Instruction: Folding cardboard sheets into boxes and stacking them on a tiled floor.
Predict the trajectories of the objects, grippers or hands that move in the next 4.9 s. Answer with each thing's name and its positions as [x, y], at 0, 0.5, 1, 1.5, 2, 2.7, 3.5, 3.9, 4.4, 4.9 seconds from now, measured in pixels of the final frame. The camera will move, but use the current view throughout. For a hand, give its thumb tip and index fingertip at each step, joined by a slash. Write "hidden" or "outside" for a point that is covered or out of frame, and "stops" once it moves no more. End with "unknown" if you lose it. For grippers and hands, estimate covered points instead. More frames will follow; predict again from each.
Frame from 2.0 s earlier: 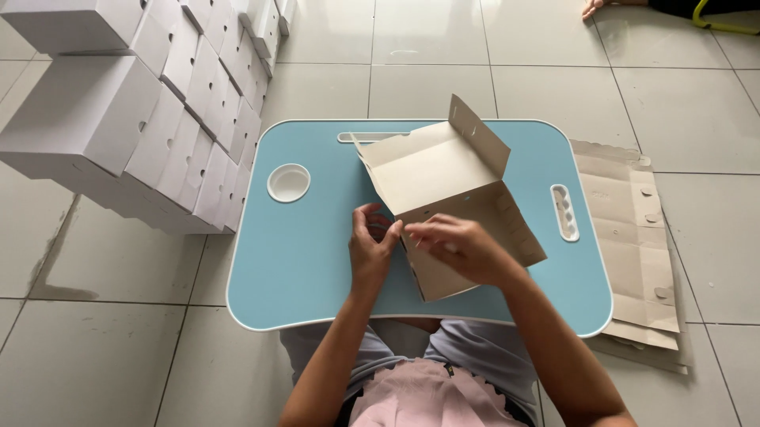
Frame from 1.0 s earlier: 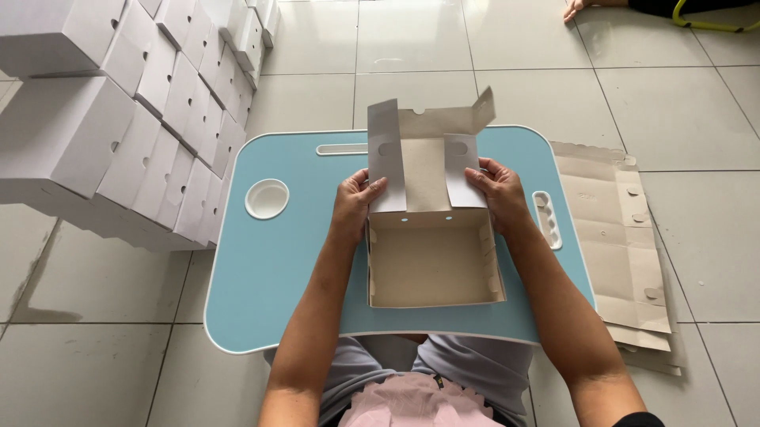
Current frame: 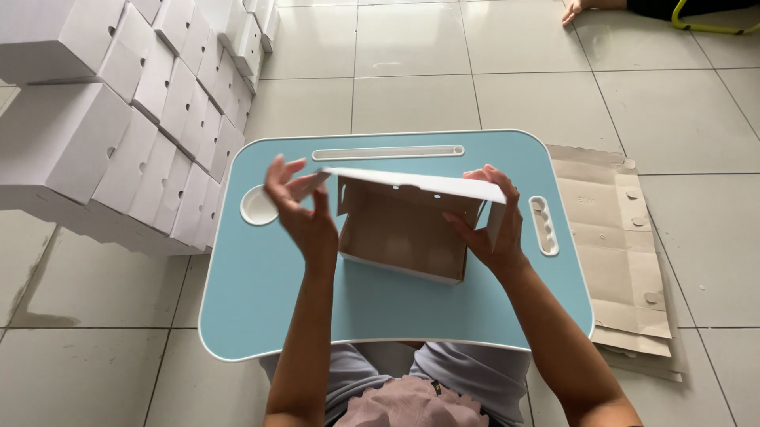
white cardboard box with hinged lid: [410, 219] [413, 227] [383, 210] [392, 204] [401, 198] [403, 197] [390, 205] [418, 212] [439, 210] [431, 219]
left hand: [321, 179]/[276, 159] [488, 286]/[473, 250] [422, 220]/[422, 221] [450, 221]/[459, 219] [463, 215]/[473, 214] [465, 221]/[472, 222] [457, 225]/[462, 207] [363, 223]/[350, 206] [411, 223]/[377, 182] [414, 234]/[373, 185]
right hand: [438, 213]/[490, 167] [452, 217]/[489, 189] [428, 230]/[456, 201] [466, 220]/[463, 213] [465, 210]/[470, 209] [466, 210]/[474, 212] [453, 227]/[465, 201] [500, 194]/[510, 179] [547, 168]/[539, 159] [473, 234]/[478, 220]

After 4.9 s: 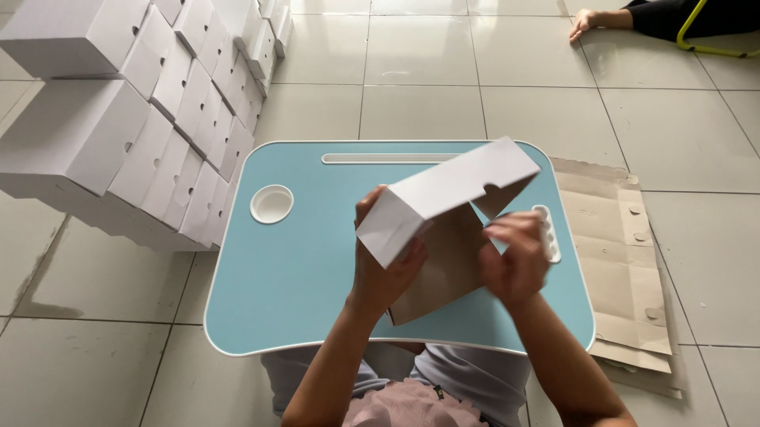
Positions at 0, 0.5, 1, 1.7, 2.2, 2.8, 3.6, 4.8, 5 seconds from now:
white cardboard box with hinged lid: [442, 225] [455, 214] [448, 207] [454, 202] [457, 198] [465, 193] [476, 211] [471, 213] [467, 216]
left hand: [424, 240]/[386, 190] [434, 257]/[423, 204] [421, 252]/[434, 245] [462, 242]/[413, 191] [419, 225]/[432, 198] [424, 224]/[405, 222] [420, 232]/[408, 214] [420, 233]/[408, 207] [433, 239]/[406, 200]
right hand: [482, 242]/[487, 228] [442, 256]/[434, 228] [466, 214]/[462, 216] [451, 227]/[446, 219] [466, 235]/[475, 212] [430, 224]/[441, 223] [435, 234]/[433, 233] [432, 227]/[432, 216] [422, 229]/[419, 219]

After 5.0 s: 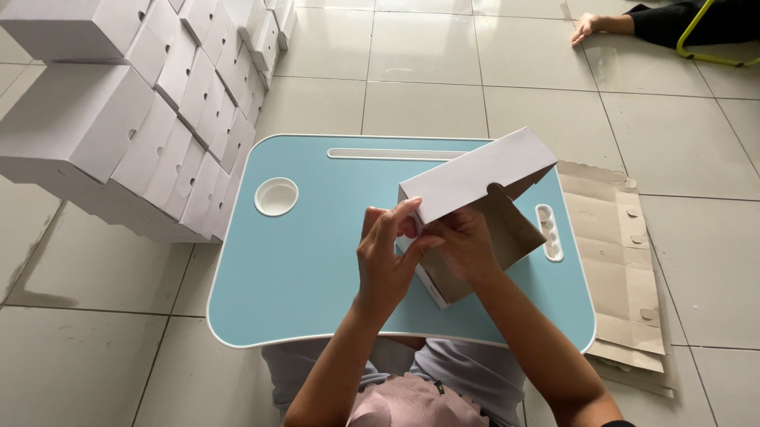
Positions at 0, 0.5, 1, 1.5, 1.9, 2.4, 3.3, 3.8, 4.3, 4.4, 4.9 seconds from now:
white cardboard box with hinged lid: [477, 213] [467, 222] [459, 203] [443, 203] [433, 198] [433, 200] [419, 202] [417, 207] [386, 224] [367, 229] [280, 249]
left hand: [444, 236]/[419, 196] [409, 227]/[387, 177] [388, 189]/[397, 160] [373, 179]/[382, 158] [371, 182]/[382, 147] [369, 190]/[385, 150] [352, 181]/[379, 149] [429, 223]/[427, 193] [352, 254]/[334, 218] [333, 264]/[314, 228] [244, 298]/[198, 274]
right hand: [429, 226]/[427, 216] [480, 222]/[478, 207] [493, 206]/[499, 201] [482, 181]/[479, 162] [478, 195]/[477, 157] [504, 186]/[490, 147] [440, 223]/[437, 192] [440, 227]/[436, 192] [422, 228]/[415, 193] [415, 219]/[411, 183] [330, 227]/[317, 196]

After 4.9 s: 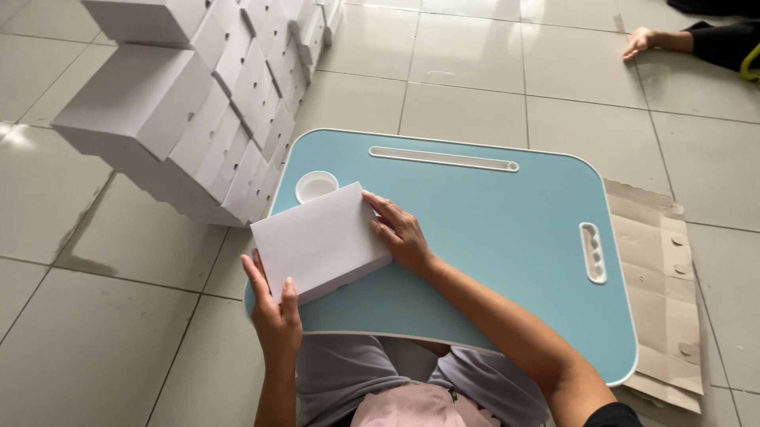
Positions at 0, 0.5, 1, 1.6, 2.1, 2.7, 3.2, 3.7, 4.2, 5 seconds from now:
white cardboard box with hinged lid: [322, 242] [229, 268] [24, 219] [109, 84] [125, 79] [126, 67] stops
left hand: [287, 287]/[246, 259] [184, 320]/[156, 298] outside [60, 107]/[24, 120] [89, 91]/[68, 107] [320, 181]/[291, 158] [431, 220]/[426, 193] [531, 253]/[531, 223] [539, 247]/[541, 217] [548, 250]/[550, 219]
right hand: [374, 225]/[364, 194] [282, 236]/[267, 209] [263, 245]/[246, 216] [270, 257]/[249, 233] [277, 262]/[255, 243] [341, 198]/[338, 176] [444, 197]/[450, 177] [587, 287]/[591, 277] [552, 349]/[564, 322] [568, 347]/[573, 330]

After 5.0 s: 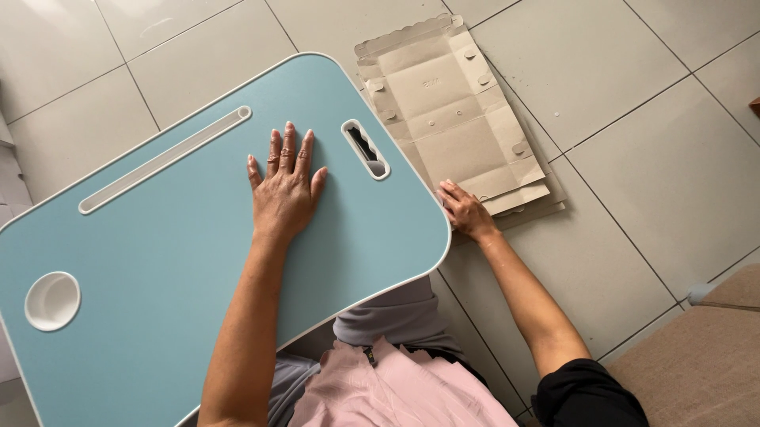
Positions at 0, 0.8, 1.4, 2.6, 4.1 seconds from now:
flat die-cut cardboard sheet: [449, 116] [457, 71] [216, 217] [140, 272] [114, 300]
left hand: [325, 169]/[309, 135] [316, 169]/[302, 134] [188, 199]/[150, 166] [292, 354]/[235, 320] [204, 383]/[185, 367]
right hand: [440, 209]/[435, 192] [522, 51]/[511, 82] [218, 311]/[225, 311] [279, 375]/[245, 323] [348, 295]/[336, 283]

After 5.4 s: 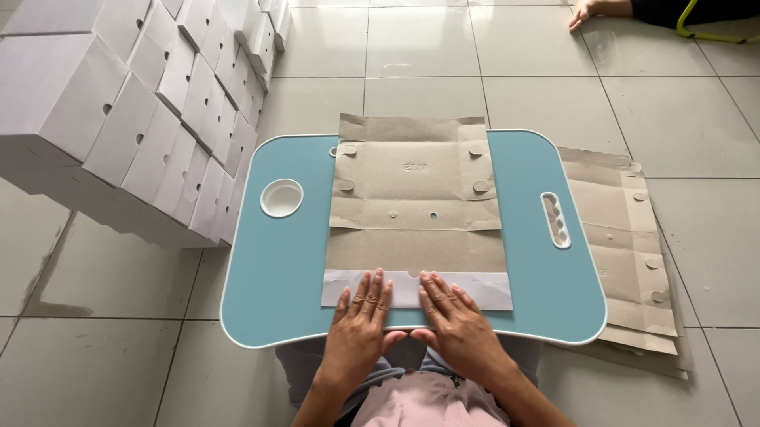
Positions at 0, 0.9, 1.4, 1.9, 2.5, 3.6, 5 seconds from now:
flat die-cut cardboard sheet: [416, 217] [415, 213] [423, 212] [420, 214] [419, 230] [422, 207] [418, 195]
left hand: [405, 332]/[388, 284] [382, 332]/[368, 284] [396, 325]/[398, 280] [406, 325]/[410, 278] [352, 335]/[364, 299] [364, 243]/[336, 208] [426, 220]/[421, 188]
right hand: [412, 333]/[421, 287] [388, 348]/[392, 290] [457, 329]/[471, 278] [466, 330]/[470, 279] [493, 340]/[487, 308] [520, 220]/[528, 203] [426, 190]/[423, 167]

